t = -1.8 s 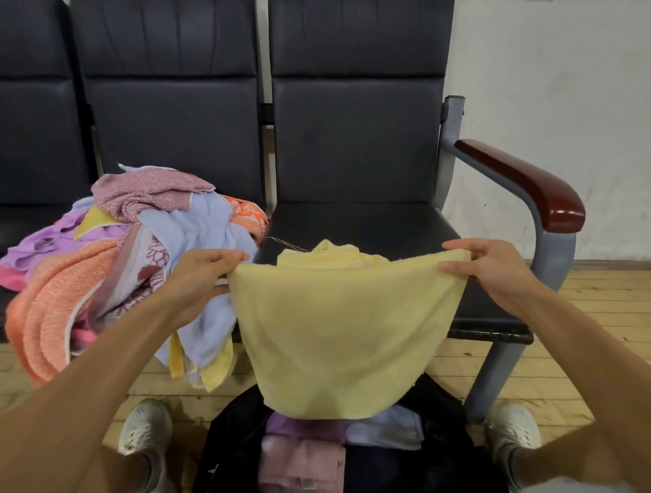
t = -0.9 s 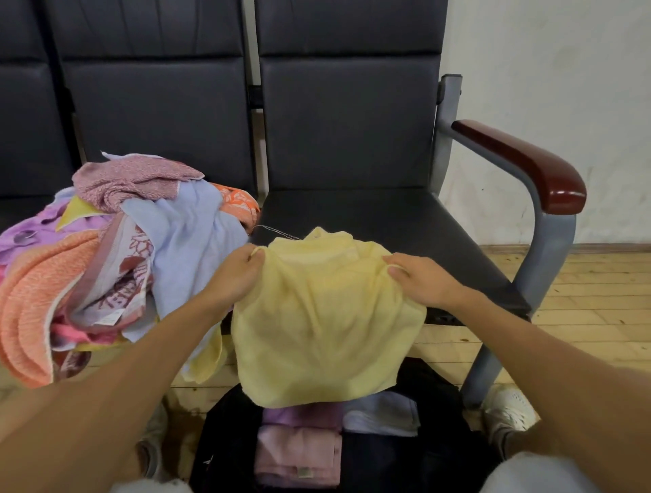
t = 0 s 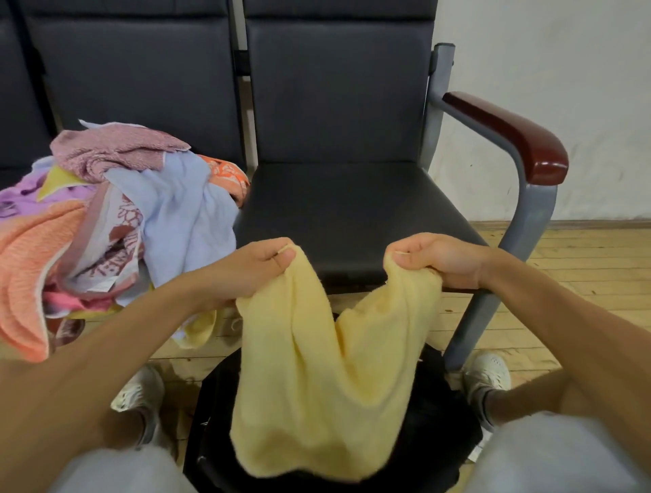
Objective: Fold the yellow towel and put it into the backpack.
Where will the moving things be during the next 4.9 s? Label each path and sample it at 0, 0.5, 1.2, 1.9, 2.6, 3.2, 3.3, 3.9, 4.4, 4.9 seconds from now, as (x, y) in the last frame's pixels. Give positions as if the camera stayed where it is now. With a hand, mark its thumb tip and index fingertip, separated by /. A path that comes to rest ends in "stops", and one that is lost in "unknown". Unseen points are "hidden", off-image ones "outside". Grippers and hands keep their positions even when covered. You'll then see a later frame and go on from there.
yellow towel: (331, 376) (333, 257) (340, 287) (330, 292) (335, 291) (342, 262) (338, 259) (345, 241) (347, 261) (337, 244)
left hand: (295, 249)/(300, 266) (207, 190)/(215, 208) (223, 199)/(230, 207) (213, 188)/(212, 184) (223, 195)/(231, 194) (227, 169)/(229, 180) (228, 158)/(231, 165) (248, 167)/(249, 171) (265, 254)/(258, 256) (272, 225)/(270, 226)
right hand: (389, 263)/(387, 276) (444, 191)/(435, 194) (456, 187)/(452, 192) (437, 210)/(445, 201) (450, 202)/(452, 197) (449, 170)/(440, 172) (437, 162)/(429, 163) (438, 163)/(429, 166) (422, 238)/(410, 238) (412, 213)/(403, 218)

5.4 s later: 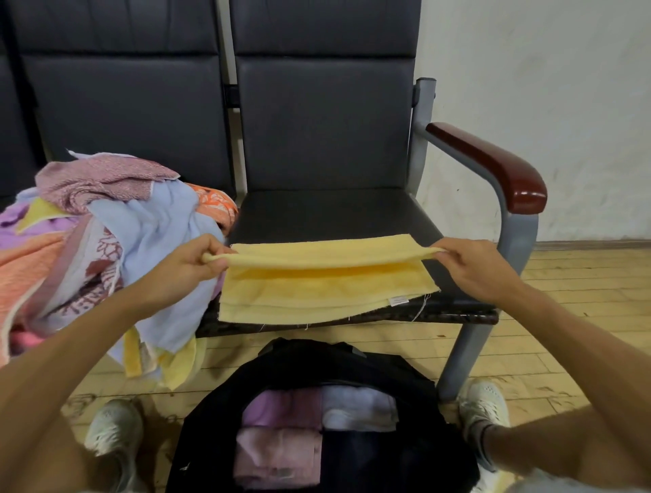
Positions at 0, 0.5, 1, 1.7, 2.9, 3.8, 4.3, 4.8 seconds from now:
yellow towel: (325, 280) (328, 282) (324, 280) (358, 275) (345, 276) (344, 288) (340, 288) (336, 276)
left hand: (226, 261)/(223, 266) (226, 270)/(225, 272) (238, 258)/(226, 258) (347, 214)/(326, 212) (285, 265)/(291, 259) (298, 270)/(307, 260) (300, 272)/(295, 256) (281, 245)/(289, 252)
right hand: (437, 251)/(427, 254) (419, 259)/(429, 271) (394, 268)/(407, 263) (409, 268)/(404, 267) (357, 240)/(352, 233) (372, 262)/(365, 246) (367, 283)/(371, 265) (370, 243)/(362, 256)

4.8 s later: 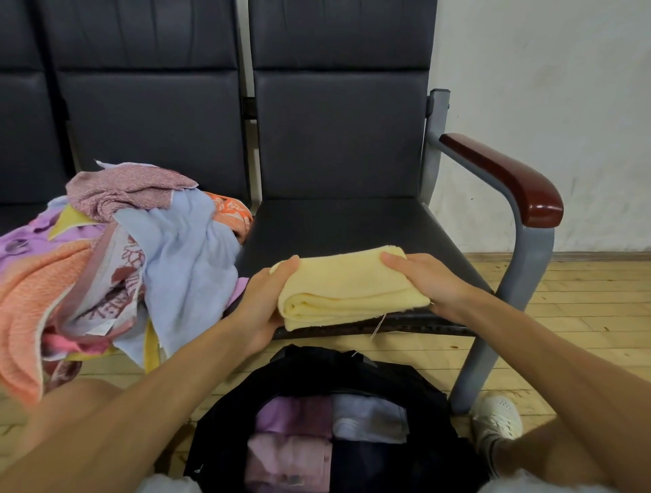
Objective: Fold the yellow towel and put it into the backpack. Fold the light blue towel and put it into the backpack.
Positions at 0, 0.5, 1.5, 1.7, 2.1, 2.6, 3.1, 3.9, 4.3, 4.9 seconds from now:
yellow towel: (349, 288) (369, 327) (370, 464) (370, 466) (369, 459) stops
light blue towel: (185, 262) (185, 262) (185, 262) (185, 262) (185, 262) (185, 262) (185, 262) (205, 262) (242, 260) (347, 287)
pink speckled towel: (124, 190) (124, 190) (124, 190) (124, 190) (124, 190) (124, 190) (124, 190) (124, 190) (125, 197) (218, 221)
left hand: (296, 256)/(304, 263) (332, 326)/(336, 323) (341, 465)/(333, 457) (345, 465)/(333, 456) (326, 452)/(328, 460) (286, 341)/(299, 343) (155, 275)/(166, 264) (190, 241)/(187, 245) (252, 274)/(255, 272) (282, 287)/(280, 267)
right hand: (383, 256)/(375, 268) (415, 325)/(397, 328) (418, 463)/(416, 471) (415, 462)/(412, 474) (417, 447)/(421, 461) (323, 352)/(324, 361) (215, 268)/(216, 267) (237, 248)/(232, 252) (241, 241)/(233, 246) (370, 250)/(366, 254)

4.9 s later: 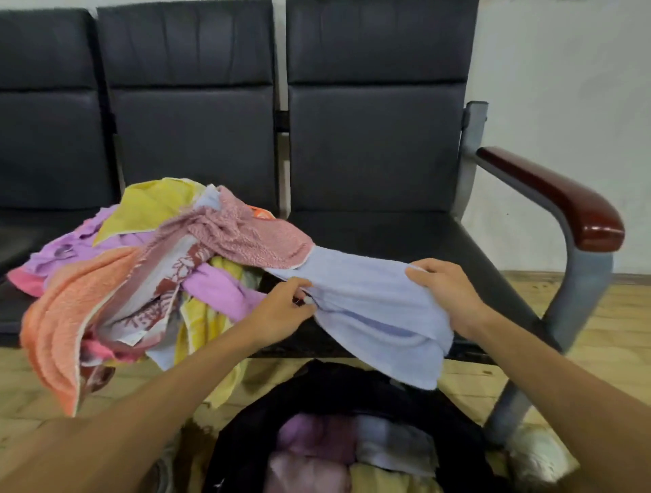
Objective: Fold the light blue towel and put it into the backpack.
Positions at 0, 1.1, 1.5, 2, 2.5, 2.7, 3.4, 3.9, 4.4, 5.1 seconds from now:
light blue towel: (376, 305) (368, 360) (403, 306) (429, 336) (409, 355) (389, 348) (430, 317) (427, 333) (426, 339) (351, 354)
pink speckled towel: (249, 234) (289, 262) (276, 255) (290, 264) (290, 264) (281, 266) (289, 263) (266, 282) stops
left hand: (312, 305)/(311, 284) (343, 322)/(354, 319) (297, 279)/(307, 260) (331, 306)/(333, 299) (337, 299)/(342, 297) (349, 285)/(354, 282) (311, 278)/(304, 258) (393, 330)/(392, 326) (398, 318)/(393, 323) (265, 265)/(269, 277)
right hand: (406, 271)/(401, 274) (363, 324)/(379, 325) (441, 254)/(423, 255) (427, 288)/(437, 304) (401, 306)/(409, 309) (407, 326)/(398, 328) (487, 258)/(470, 255) (465, 275)/(463, 273) (460, 284)/(457, 293) (448, 301)/(444, 310)

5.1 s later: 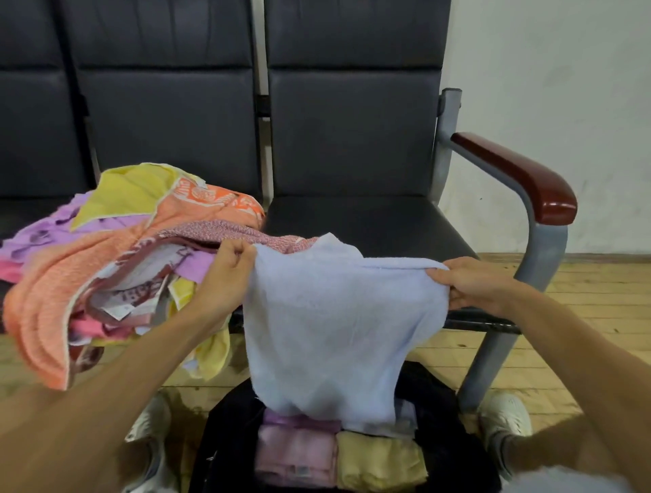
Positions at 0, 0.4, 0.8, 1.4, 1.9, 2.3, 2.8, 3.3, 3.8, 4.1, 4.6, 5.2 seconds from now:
light blue towel: (336, 327) (338, 350) (338, 357) (339, 315) (345, 347) (326, 336) (331, 315) (353, 359) (363, 359) (347, 348) (320, 387) (364, 371)
left hand: (251, 241)/(255, 252) (267, 274)/(264, 282) (255, 307)/(267, 301) (246, 262)/(252, 272) (235, 246)/(247, 242) (266, 264)/(281, 266) (301, 239)/(301, 249) (339, 320)/(335, 326) (315, 272)/(330, 268) (266, 283)/(290, 284) (271, 347)/(256, 353) (310, 338)/(312, 350)
right hand: (423, 271)/(420, 280) (412, 316)/(404, 306) (435, 303)/(431, 313) (439, 258)/(436, 268) (439, 254)/(435, 263) (380, 266)/(377, 274) (364, 237)/(367, 240) (400, 302)/(386, 312) (413, 291)/(404, 298) (439, 270)/(425, 281) (417, 358)/(415, 356) (412, 316)/(412, 323)

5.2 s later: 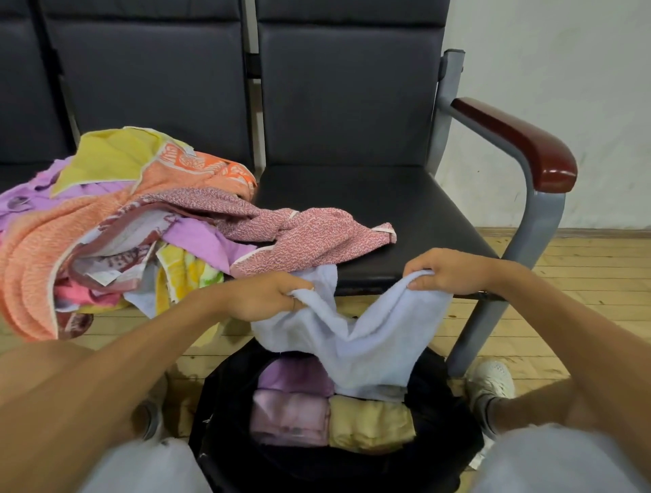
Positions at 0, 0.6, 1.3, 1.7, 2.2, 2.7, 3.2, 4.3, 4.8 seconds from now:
light blue towel: (356, 335) (333, 317) (342, 288) (345, 277) (340, 264) (335, 263) (323, 275) (365, 333) (377, 317)
left hand: (303, 304)/(305, 315) (257, 248)/(250, 256) (229, 208)/(241, 218) (233, 211)/(244, 223) (198, 158)/(216, 160) (190, 154)/(198, 133) (188, 184)/(189, 186) (268, 275)/(260, 285) (275, 242)/(274, 252)
right hand: (405, 283)/(405, 291) (442, 239)/(437, 242) (455, 186)/(448, 183) (460, 196)/(450, 190) (498, 159)/(484, 149) (480, 158)/(486, 137) (451, 194)/(447, 185) (426, 208)/(418, 226) (440, 228)/(437, 250)

